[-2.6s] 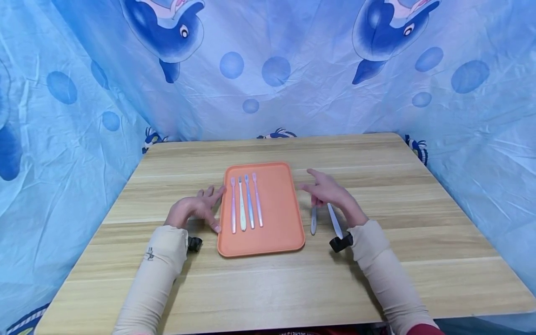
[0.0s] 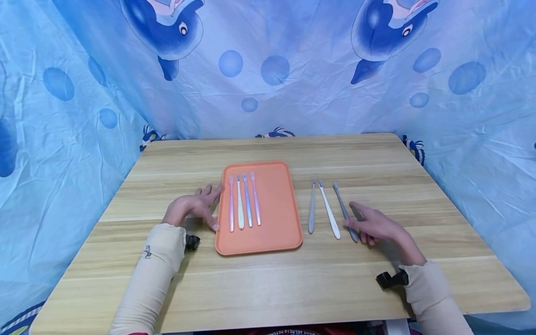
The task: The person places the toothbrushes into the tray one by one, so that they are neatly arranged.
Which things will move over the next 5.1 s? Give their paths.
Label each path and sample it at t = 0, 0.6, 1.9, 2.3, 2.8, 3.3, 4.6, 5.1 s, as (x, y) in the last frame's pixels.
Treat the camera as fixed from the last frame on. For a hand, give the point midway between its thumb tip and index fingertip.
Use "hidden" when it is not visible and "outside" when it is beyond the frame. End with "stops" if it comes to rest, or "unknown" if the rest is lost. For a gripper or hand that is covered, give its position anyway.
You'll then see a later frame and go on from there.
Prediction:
dark gray toothbrush: (345, 212) (349, 211) (351, 207) (345, 196) (338, 185) (322, 176) (281, 175) (272, 183)
right hand: (345, 213) (345, 215) (347, 209) (341, 200) (332, 187) (315, 179) (273, 179) (264, 186)

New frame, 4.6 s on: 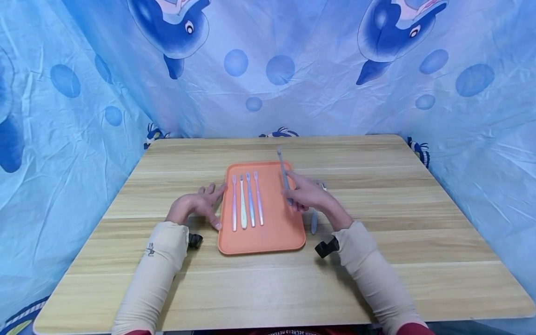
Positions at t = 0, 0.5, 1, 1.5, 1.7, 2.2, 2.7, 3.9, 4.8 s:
dark gray toothbrush: (285, 176) (275, 183) (269, 190) (267, 194) stops
right hand: (277, 179) (268, 186) (261, 192) (258, 199) (257, 201) (256, 205) (257, 205) (269, 184) (297, 176)

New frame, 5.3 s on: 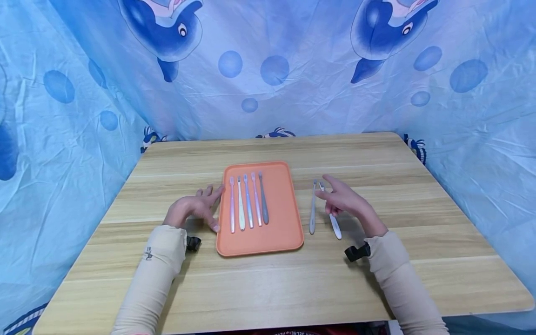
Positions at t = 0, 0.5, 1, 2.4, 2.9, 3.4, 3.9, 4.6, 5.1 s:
white toothbrush: (330, 210) (330, 210) (330, 210) (334, 206) (334, 206) (335, 201) (328, 192) (309, 179) (296, 178)
right hand: (315, 183) (326, 194) (329, 203) (327, 209) (328, 208) (327, 203) (320, 192) (301, 179) (288, 178)

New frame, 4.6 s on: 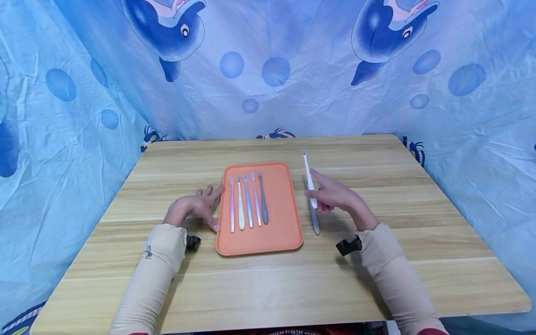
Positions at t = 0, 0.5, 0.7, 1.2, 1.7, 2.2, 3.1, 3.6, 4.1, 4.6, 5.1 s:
white toothbrush: (310, 180) (297, 178) (292, 180) (286, 183) (279, 186) (274, 191) (271, 194) stops
right hand: (301, 179) (288, 178) (283, 180) (276, 182) (269, 185) (265, 191) (261, 203) stops

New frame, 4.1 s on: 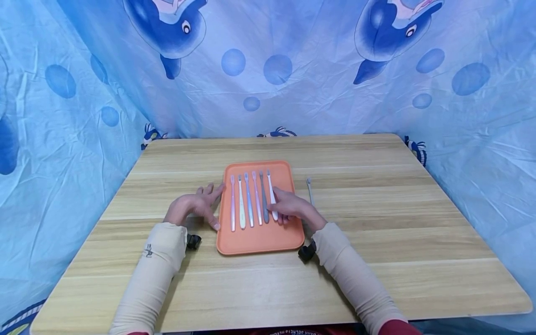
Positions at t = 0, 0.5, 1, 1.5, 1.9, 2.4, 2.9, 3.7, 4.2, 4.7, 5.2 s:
right hand: (261, 202) (261, 201) (263, 201) (270, 190) (276, 186) (290, 186) (306, 191) (312, 198) (313, 204) stops

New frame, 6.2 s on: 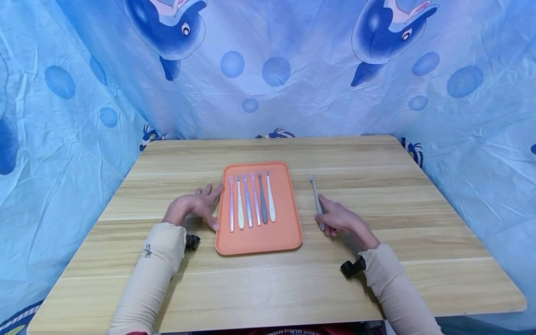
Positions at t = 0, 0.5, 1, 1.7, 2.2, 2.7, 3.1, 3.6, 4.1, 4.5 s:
light gray toothbrush: (317, 203) (315, 196) (310, 190) (299, 187) (289, 187) (282, 189) (280, 191) stops
right hand: (313, 206) (309, 199) (304, 192) (292, 188) (282, 189) (274, 193) (271, 195) (269, 199) (269, 203) (272, 204)

